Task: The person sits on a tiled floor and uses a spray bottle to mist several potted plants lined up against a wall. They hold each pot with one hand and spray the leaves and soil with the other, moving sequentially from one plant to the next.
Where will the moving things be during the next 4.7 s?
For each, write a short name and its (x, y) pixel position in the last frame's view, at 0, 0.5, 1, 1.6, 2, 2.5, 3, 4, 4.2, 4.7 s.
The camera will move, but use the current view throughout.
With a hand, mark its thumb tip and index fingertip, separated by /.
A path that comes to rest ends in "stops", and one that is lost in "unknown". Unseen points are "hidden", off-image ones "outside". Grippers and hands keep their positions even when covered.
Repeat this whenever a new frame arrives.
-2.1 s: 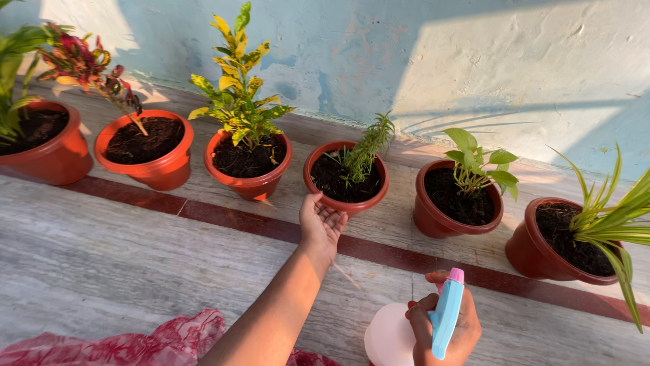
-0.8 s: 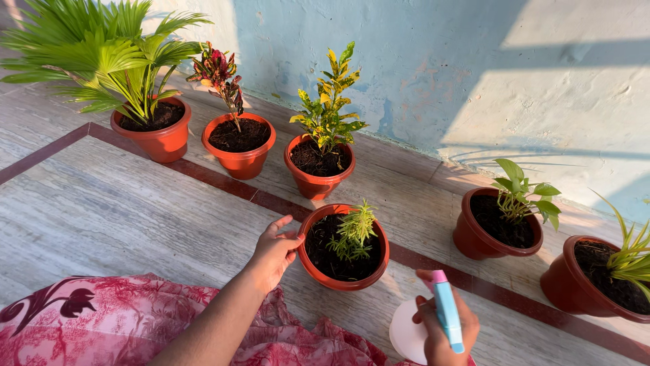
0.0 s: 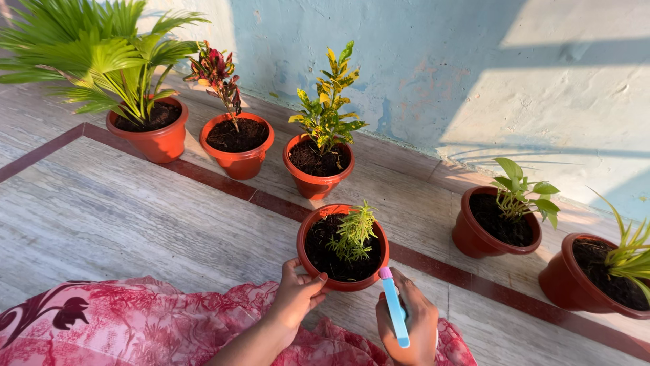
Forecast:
terracotta-colored pot with small needle-leaved plant: (343, 246) (344, 245) (343, 242) (342, 241) (336, 239) (335, 239) (336, 240) (333, 240) stops
white spray bottle with blue and pink head: (405, 320) (403, 316) (398, 309) (397, 309) (394, 312) (389, 312) (393, 311) (394, 315) stops
left hand: (323, 274)/(305, 262) (319, 275)/(301, 251) (314, 260)/(300, 235) (309, 256)/(295, 234) (294, 243)/(283, 228) (332, 270)/(289, 244) (314, 262)/(286, 233) (312, 265)/(292, 240) (302, 255)/(285, 228) (320, 266)/(292, 248)
right hand: (387, 301)/(391, 268) (383, 296)/(386, 267) (376, 286)/(375, 265) (374, 288)/(375, 268) (372, 293)/(371, 271) (364, 296)/(364, 277) (372, 292)/(371, 271) (372, 297)/(373, 274) (372, 299)/(373, 277) (374, 294)/(376, 271)

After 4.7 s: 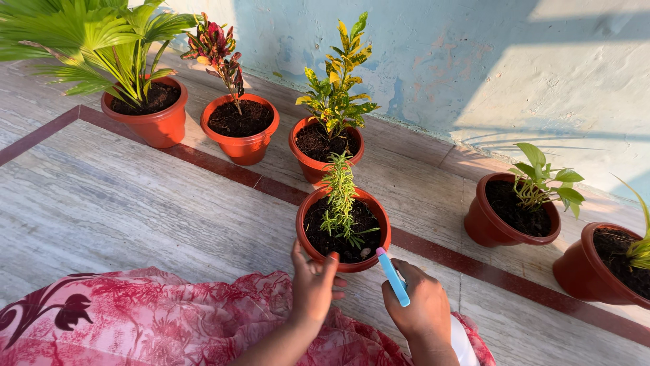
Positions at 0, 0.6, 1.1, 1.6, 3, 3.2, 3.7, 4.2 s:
left hand: (333, 254)/(302, 235) (322, 246)/(297, 222) (330, 249)/(300, 235) (338, 257)/(301, 233) (316, 243)/(284, 217) (331, 251)/(295, 237) (322, 241)/(301, 223) (316, 235)/(300, 216)
right hand: (389, 284)/(391, 260) (382, 289)/(384, 263) (382, 291)/(382, 264) (378, 297)/(378, 269) (393, 285)/(393, 262) (400, 283)/(400, 260) (397, 281)/(398, 259) (384, 291)/(383, 271)

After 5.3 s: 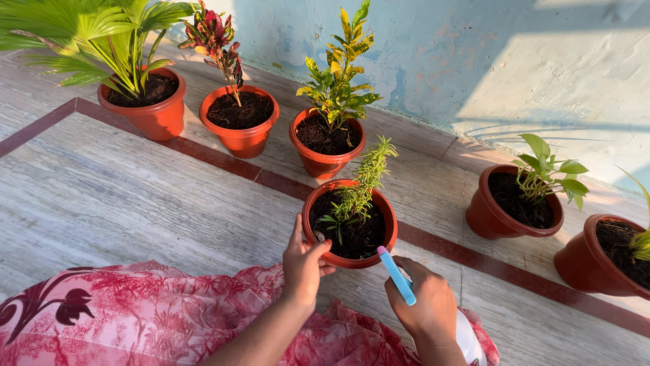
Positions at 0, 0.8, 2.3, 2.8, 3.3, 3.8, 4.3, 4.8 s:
left hand: (326, 243)/(297, 217) (323, 242)/(299, 214) (317, 240)/(304, 212) (320, 230)/(292, 217) (325, 249)/(300, 230) (321, 239)/(285, 227) (317, 242)/(295, 213) (336, 256)/(305, 230)

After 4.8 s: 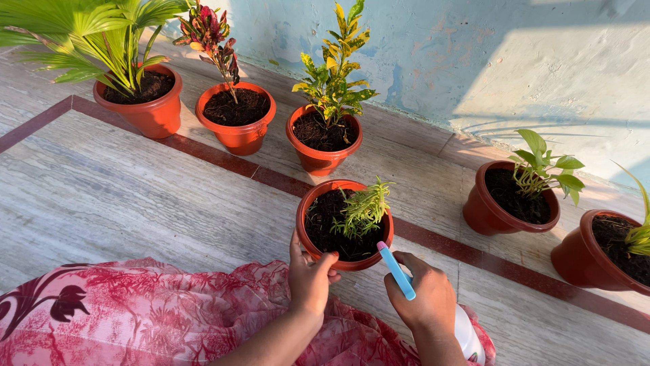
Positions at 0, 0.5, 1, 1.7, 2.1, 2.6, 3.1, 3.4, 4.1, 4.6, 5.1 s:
terracotta-colored pot with small needle-leaved plant: (345, 225) (348, 224) (365, 237) stops
white spray bottle with blue and pink head: (420, 299) (438, 299) (430, 307) (425, 301) (422, 298) (421, 296) (423, 296) (422, 296) (428, 297) (467, 306) (499, 317)
small grayish-brown pebble: (353, 199) (353, 199) (353, 199) (353, 199) (370, 197) (367, 196) (367, 197) (364, 199) (367, 193) (397, 229) (524, 285)
left hand: (334, 253)/(303, 227) (331, 245)/(319, 243) (382, 297)/(364, 300) (338, 206)/(337, 200) (350, 196)/(357, 197) (349, 192)/(353, 199) (352, 188)/(351, 198) (351, 199)/(352, 200) (355, 192)/(355, 192) (374, 226)/(375, 221) (488, 274)/(492, 267)
right hand: (393, 278)/(396, 255) (413, 273)/(419, 248) (407, 287)/(405, 258) (398, 283)/(399, 254) (391, 287)/(388, 254) (391, 285)/(388, 252) (393, 283)/(389, 251) (394, 283)/(389, 252) (398, 283)/(396, 253) (461, 282)/(457, 255) (516, 288)/(514, 266)

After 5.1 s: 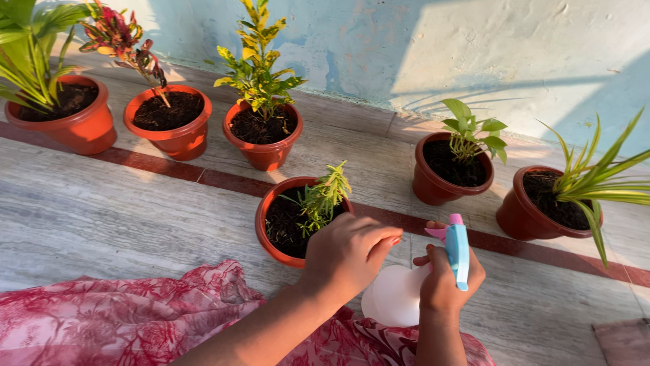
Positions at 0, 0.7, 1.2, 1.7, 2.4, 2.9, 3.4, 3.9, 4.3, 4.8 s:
white spray bottle with blue and pink head: (422, 279) (435, 275) (429, 263) (437, 258) (437, 261) (428, 271) (421, 279) (413, 286) (395, 288) (376, 289)
small grayish-brown pebble: (396, 240) hidden hidden hidden hidden outside outside hidden hidden hidden
left hand: (395, 238)/(398, 232) (628, 347)/(623, 351) outside outside outside outside (518, 260)/(546, 232) (348, 217)/(363, 181) (257, 230)/(261, 208) (264, 227)/(272, 222)
right hand: (434, 249)/(432, 229) (445, 243)/(447, 222) (446, 246)/(446, 225) (451, 248)/(451, 227) (441, 251)/(442, 231) (424, 249)/(426, 230) (418, 247)/(423, 229) (416, 260)/(416, 234) (392, 268)/(387, 239) (365, 275)/(358, 242)

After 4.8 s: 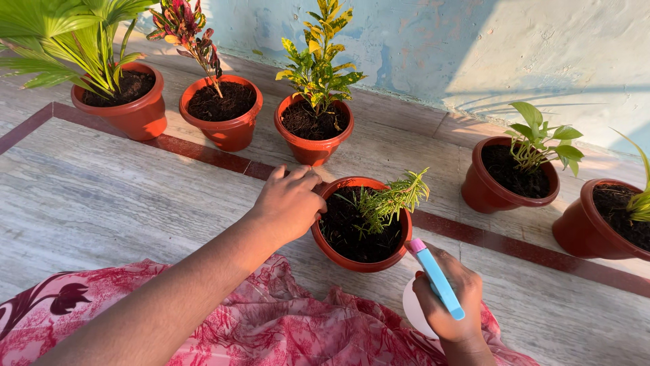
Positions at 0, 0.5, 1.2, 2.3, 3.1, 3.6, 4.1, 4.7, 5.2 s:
terracotta-colored pot with small needle-leaved plant: (362, 223) (363, 222) (351, 212) (343, 207) stops
white spray bottle with blue and pink head: (434, 294) (419, 298) (416, 297) (419, 280) (420, 280) (420, 279) (422, 279) stops
left hand: (313, 218)/(320, 213) (329, 242)/(303, 196) (301, 217)/(291, 197) (311, 215)/(300, 206) (303, 209)/(297, 185) (324, 234)/(294, 212) (320, 217)/(286, 205) (313, 220)/(302, 189) (327, 235)/(295, 197)
right hand: (421, 277)/(416, 242) (393, 283)/(385, 250) (386, 283)/(378, 252) (390, 260)/(391, 239) (391, 259)/(392, 238) (391, 258)/(390, 238) (394, 258)/(394, 237) stops

